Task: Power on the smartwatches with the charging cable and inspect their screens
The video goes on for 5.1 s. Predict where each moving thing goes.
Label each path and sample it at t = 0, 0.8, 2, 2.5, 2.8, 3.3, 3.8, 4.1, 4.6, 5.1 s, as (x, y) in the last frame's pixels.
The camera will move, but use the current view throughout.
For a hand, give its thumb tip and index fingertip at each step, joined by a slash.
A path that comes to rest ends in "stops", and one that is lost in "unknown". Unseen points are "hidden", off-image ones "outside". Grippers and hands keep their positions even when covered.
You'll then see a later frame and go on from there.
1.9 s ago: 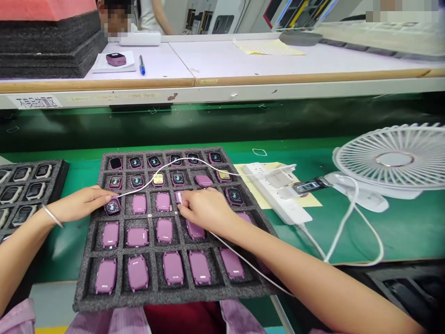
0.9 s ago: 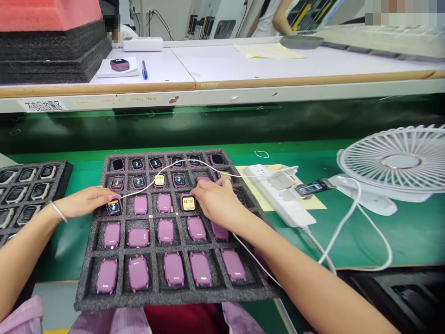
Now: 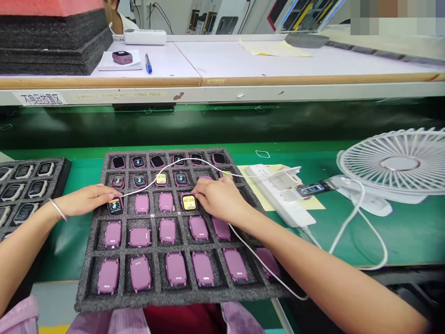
white charging cable: (186, 159) (185, 159) (193, 156) (191, 151) (189, 152) (189, 152) (194, 152) (188, 167) (185, 178) (186, 174)
white charging cable: (271, 274) (366, 266) (375, 269) (248, 257) stops
purple smartwatch: (205, 178) (205, 178) (205, 178) (207, 177) (206, 182) (206, 180) (214, 170) (211, 175) (204, 182) (207, 182)
left hand: (118, 197)/(122, 199) (118, 197)/(122, 199) (143, 202)/(143, 203) (139, 194)/(142, 196) (138, 194)/(144, 196) (141, 195)/(145, 198) (143, 192)/(139, 194) (110, 188)/(105, 189) (113, 241)/(117, 234) (110, 223)/(111, 225)
right hand: (198, 192)/(196, 200) (182, 199)/(183, 205) (174, 196)/(171, 200) (196, 177)/(203, 174) (202, 183)/(200, 178) (201, 182)/(199, 177) (210, 166)/(204, 161) (206, 172)/(198, 167) (198, 184)/(191, 178) (203, 185)/(202, 173)

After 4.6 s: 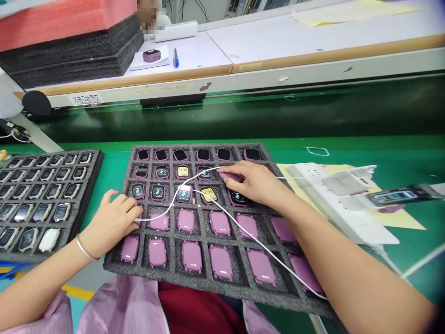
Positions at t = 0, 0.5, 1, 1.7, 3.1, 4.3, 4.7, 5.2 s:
white charging cable: (209, 170) (210, 166) (211, 166) (216, 165) (225, 158) (219, 158) (220, 156) (224, 156)
purple smartwatch: (232, 176) (235, 177) (234, 177) (233, 177) (233, 177) (234, 166) (238, 162) (250, 161)
purple smartwatch: (159, 222) (159, 222) (159, 222) (159, 222) (160, 221) (155, 211) (156, 217) (156, 217)
left hand: (136, 220)/(139, 215) (134, 203)/(135, 207) (136, 206)/(138, 212) (136, 204)/(139, 210) (165, 225)/(161, 215) (154, 210)/(158, 203) (154, 212)/(164, 203) (162, 211)/(164, 201)
right hand: (224, 178)/(216, 172) (230, 179)/(229, 167) (229, 180)/(229, 170) (231, 180)/(229, 170) (232, 179)/(233, 170) (237, 166)/(233, 155) (243, 165)/(235, 161) (257, 160)/(247, 156)

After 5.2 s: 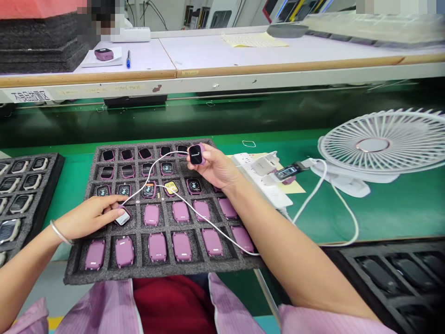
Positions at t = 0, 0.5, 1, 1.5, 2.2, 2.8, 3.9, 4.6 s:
white charging cable: (177, 152) (178, 152) (176, 154) (173, 155) (186, 154) (193, 146) stops
white charging cable: (229, 238) (229, 238) (228, 238) (313, 254) (307, 264) (295, 265) (289, 259) (333, 242)
purple smartwatch: (196, 155) (190, 169) stops
purple smartwatch: (151, 214) (151, 214) (151, 214) (151, 214) (151, 214) (151, 204) (154, 215) (153, 216)
left hand: (125, 210)/(130, 200) (124, 209)/(128, 200) (121, 208)/(127, 207) (121, 208)/(128, 211) (147, 214)/(145, 217) (158, 206)/(155, 203) (158, 207)/(161, 210) (157, 207)/(158, 210)
right hand: (199, 154)/(194, 151) (183, 167)/(191, 167) (158, 186)/(159, 189) (168, 173)/(167, 177) (243, 210)/(239, 213) (246, 199)/(235, 202) (243, 197)/(234, 200) (220, 204)/(215, 209)

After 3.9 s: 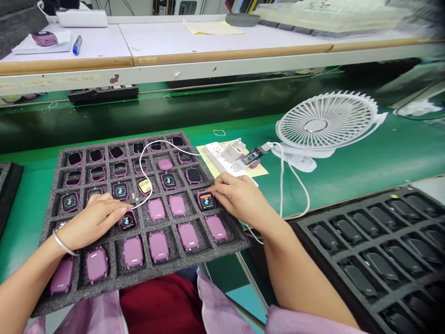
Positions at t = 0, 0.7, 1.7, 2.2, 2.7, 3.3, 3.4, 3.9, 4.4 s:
white charging cable: (160, 141) (158, 143) (158, 138) (159, 140) (162, 138) (163, 138) (164, 138) (155, 174) (157, 179)
white charging cable: (257, 238) (287, 219) (289, 219) (287, 218) (289, 219) (296, 218) stops
purple smartwatch: (156, 210) (156, 210) (150, 201) (156, 212) stops
purple smartwatch: (216, 228) (216, 228) (216, 228) (216, 228) (216, 228) (216, 228) (225, 233) (219, 230) (216, 229)
left hand: (129, 211)/(135, 213) (128, 211)/(132, 213) (152, 200)/(153, 200) (156, 206)/(159, 210) (155, 204)/(160, 206) (155, 200)/(156, 209) (155, 199)/(155, 203) (55, 257)/(56, 261) (61, 282)/(66, 263)
right hand: (212, 188)/(206, 192) (191, 198)/(187, 204) (187, 197)/(185, 200) (187, 196)/(185, 200) (194, 191)/(189, 195) (235, 232)/(228, 236) (235, 227)/(228, 232) (227, 227)/(217, 220) (224, 216)/(221, 220)

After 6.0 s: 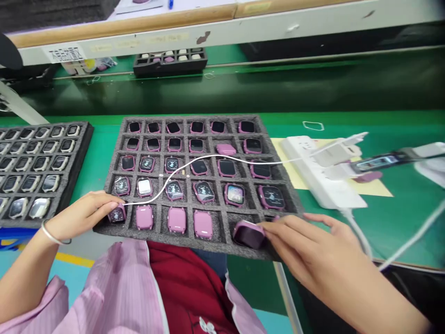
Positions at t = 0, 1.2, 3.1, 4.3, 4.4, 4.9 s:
white charging cable: (226, 157) (224, 153) (234, 186) (230, 178) stops
white charging cable: hidden (444, 266) (395, 241) (356, 246) (365, 246) (354, 245)
purple smartwatch: (144, 217) (148, 218) (160, 204) (147, 210) (141, 210) (141, 214)
purple smartwatch: (249, 235) (239, 229) (235, 221) stops
left hand: (119, 204)/(127, 207) (148, 218)/(145, 218) (140, 235)/(164, 224) (139, 213)/(150, 207) (135, 207)/(148, 204) (142, 208)/(144, 211)
right hand: (273, 233)/(258, 233) (258, 218)/(248, 223) (226, 230)/(215, 235) (233, 216)/(215, 215) (232, 216)/(214, 217) (225, 213)/(215, 220)

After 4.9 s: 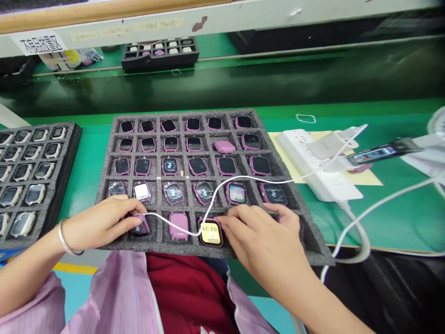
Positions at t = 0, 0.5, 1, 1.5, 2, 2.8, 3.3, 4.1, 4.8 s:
white charging cable: (233, 179) (238, 176) (234, 177) (231, 159) (186, 139) (196, 127) (189, 117) (176, 107) (182, 110)
white charging cable: (375, 250) (413, 258) (282, 272) (288, 268) (284, 269) (371, 248) (363, 230) (396, 236) (441, 220)
left hand: (140, 218)/(143, 220) (156, 210)/(138, 216) (153, 212)/(139, 225) (147, 218)/(151, 224) (94, 139)/(90, 147) (114, 91)/(113, 103) (116, 78)/(119, 89) (125, 72)/(126, 85) (136, 97)/(134, 106)
right hand: (230, 217)/(219, 224) (232, 217)/(223, 222) (202, 233)/(185, 233) (196, 216)/(186, 222) (194, 219)/(188, 226) (191, 216)/(187, 226) (194, 203)/(187, 210) (338, 154)/(340, 161) (230, 135)/(224, 139)

